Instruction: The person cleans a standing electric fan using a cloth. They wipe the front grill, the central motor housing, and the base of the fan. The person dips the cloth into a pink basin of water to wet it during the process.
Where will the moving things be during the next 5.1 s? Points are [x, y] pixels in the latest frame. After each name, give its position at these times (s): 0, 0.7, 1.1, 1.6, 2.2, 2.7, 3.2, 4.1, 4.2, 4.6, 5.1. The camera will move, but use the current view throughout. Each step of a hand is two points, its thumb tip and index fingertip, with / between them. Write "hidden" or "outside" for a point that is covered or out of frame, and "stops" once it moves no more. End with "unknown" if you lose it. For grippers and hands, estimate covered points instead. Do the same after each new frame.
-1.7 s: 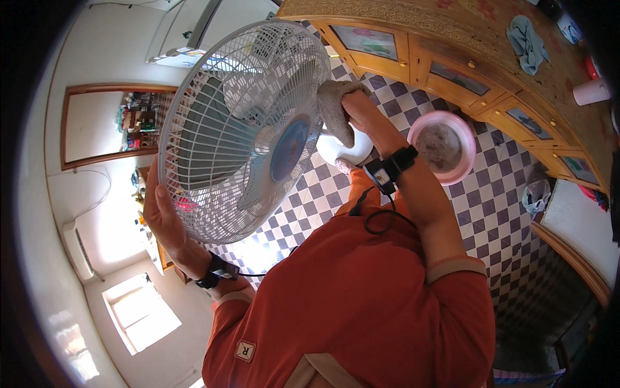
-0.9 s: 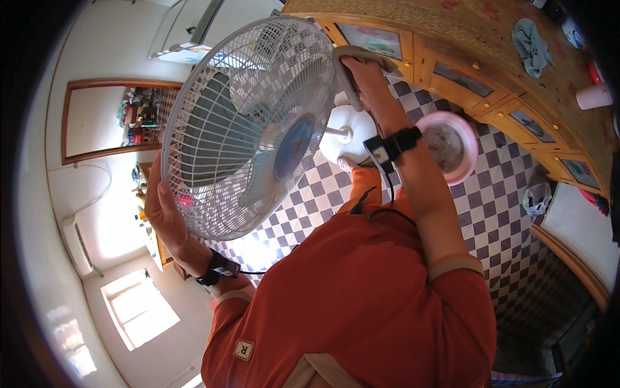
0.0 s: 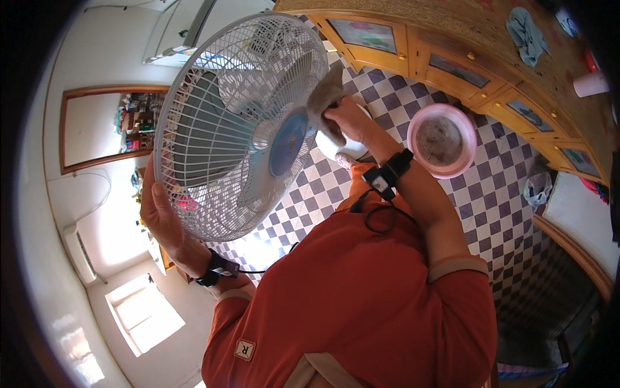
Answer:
gray-brown cleaning cloth: [326, 100] [331, 52] [330, 75] [323, 88] [324, 99] [332, 54] [329, 50] [327, 48] [327, 49] [320, 99] [329, 53]
right hand: [322, 107]/[319, 106] [321, 53]/[321, 52] [320, 80]/[324, 76] [316, 87]/[319, 85] [310, 104]/[317, 102] [312, 77]/[318, 63] [314, 60]/[318, 55] [310, 54]/[315, 49] [311, 50]/[314, 44] [307, 102]/[312, 101] [317, 50]/[314, 49]

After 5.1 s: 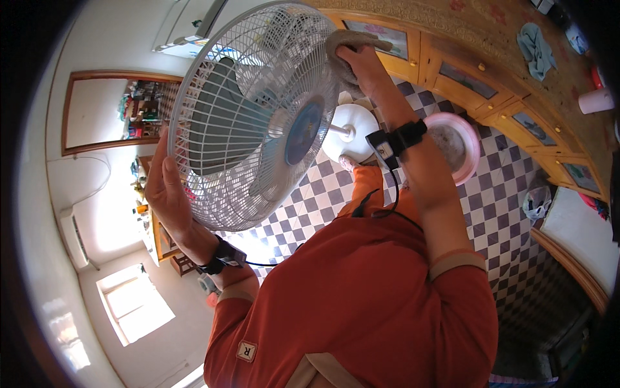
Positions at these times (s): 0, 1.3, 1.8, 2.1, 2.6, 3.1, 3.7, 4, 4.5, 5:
gray-brown cleaning cloth: [347, 52] [389, 148] [429, 181] [450, 172] [445, 156] [441, 146] stops
left hand: [166, 156]/[164, 136] [293, 205]/[303, 185] [391, 176]/[395, 181] [414, 178]/[417, 183] [435, 167]/[436, 169] [438, 147]/[438, 148] [435, 141]/[434, 141] [435, 143]/[433, 144] [436, 152]/[435, 146] [438, 152]/[439, 145]
right hand: [335, 48]/[332, 47] [412, 123]/[387, 124] [446, 169]/[437, 163] [458, 169]/[451, 163] [450, 167]/[457, 162] [435, 148]/[436, 150] [450, 147]/[453, 149] [433, 148]/[434, 149] [444, 144]/[442, 150] [440, 143]/[440, 143]

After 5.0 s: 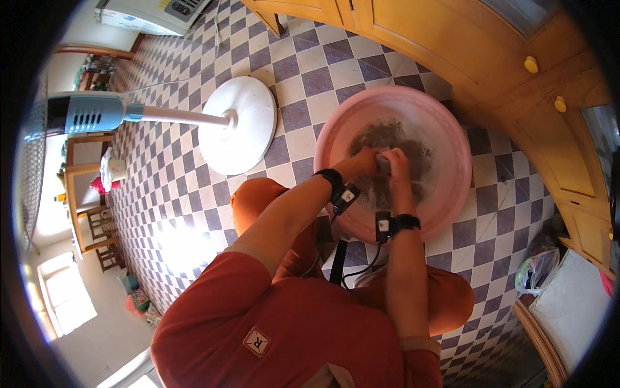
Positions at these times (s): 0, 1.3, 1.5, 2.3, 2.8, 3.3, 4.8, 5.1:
gray-brown cleaning cloth: [384, 161] [396, 153] [383, 158] [388, 159] [373, 158] [375, 161] [377, 153] [377, 140]
left hand: [382, 171]/[386, 157] [383, 145]/[388, 143] [378, 142]/[383, 138] [384, 166]/[395, 156] [382, 153]/[378, 153] [395, 133]/[396, 140] [387, 125]/[382, 131] [377, 116]/[381, 124]
right hand: [388, 153]/[388, 153] [383, 158]/[379, 159] [377, 159]/[376, 162] [373, 174]/[370, 172] [360, 164]/[360, 171] [363, 161]/[363, 166] [359, 156]/[365, 158] [363, 142]/[375, 144]

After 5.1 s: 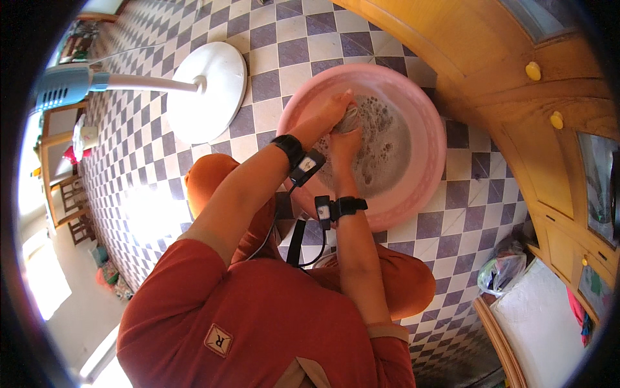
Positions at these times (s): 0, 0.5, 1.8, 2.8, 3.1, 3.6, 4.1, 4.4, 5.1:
gray-brown cleaning cloth: [348, 119] [300, 102] [146, 125] [111, 92] [87, 82] [93, 82] [97, 90] [101, 81] [105, 84]
left hand: [352, 95]/[354, 103] [277, 85]/[295, 84] [140, 92]/[148, 89] [73, 98]/[87, 76] [78, 90]/[93, 70] [72, 95]/[89, 73] [71, 99]/[92, 76] [71, 96]/[92, 71] [76, 94]/[92, 76]
right hand: [332, 120]/[345, 124] [313, 93]/[307, 96] [208, 98]/[214, 88] [106, 110]/[103, 100] [81, 106]/[79, 95] [89, 103]/[83, 93] [93, 111]/[83, 99] [92, 105]/[93, 93] [98, 107]/[89, 95]

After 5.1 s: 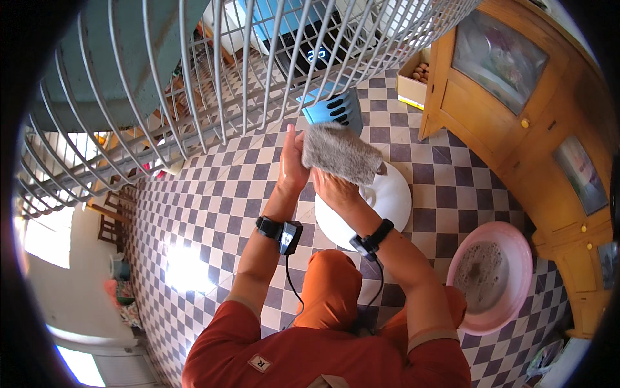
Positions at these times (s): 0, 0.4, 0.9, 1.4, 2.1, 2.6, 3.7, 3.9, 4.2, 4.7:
gray-brown cleaning cloth: [341, 152] [337, 160] [337, 160] [329, 152] [344, 134] [351, 128] [350, 125] [341, 119] [341, 116] [345, 121]
left hand: [289, 127]/[323, 127] [289, 125]/[323, 126] [290, 122]/[323, 124] [283, 123]/[315, 123] [292, 127]/[306, 116] [302, 133]/[325, 126] [305, 134]/[324, 123] [316, 143]/[321, 132] [308, 141]/[321, 128] [321, 143]/[324, 128]
right hand: [310, 167]/[312, 146] [306, 170]/[311, 150] [307, 174]/[311, 154] [301, 170]/[304, 149] [348, 123]/[345, 112] [318, 147]/[348, 122] [323, 126]/[352, 108] [311, 127]/[347, 112] [305, 122]/[344, 114] [318, 119]/[350, 106]

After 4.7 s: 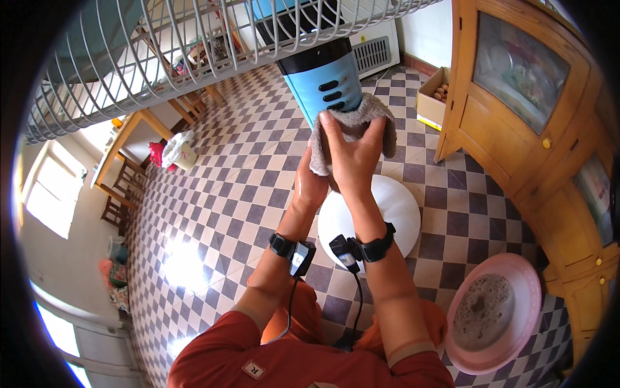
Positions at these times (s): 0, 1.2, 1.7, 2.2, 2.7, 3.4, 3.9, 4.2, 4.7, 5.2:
gray-brown cleaning cloth: [355, 122] [368, 130] [368, 127] [368, 127] [369, 125] [368, 124] [368, 125] [369, 124] [360, 121] [354, 123]
left hand: [327, 146]/[333, 131] [322, 123]/[318, 105] [316, 122]/[315, 105] [337, 120]/[317, 105] [332, 117]/[314, 102] [332, 117]/[315, 104] [305, 118]/[310, 106] [305, 120]/[308, 106] [290, 120]/[313, 105] [288, 122]/[319, 115]
right hand: [324, 116]/[361, 107] [371, 114]/[358, 103] [364, 136]/[358, 112] [361, 137]/[355, 115] [360, 138]/[355, 114] [358, 139]/[353, 112] [358, 137]/[356, 108] [359, 136]/[356, 108] [342, 139]/[356, 108] [325, 134]/[356, 109]

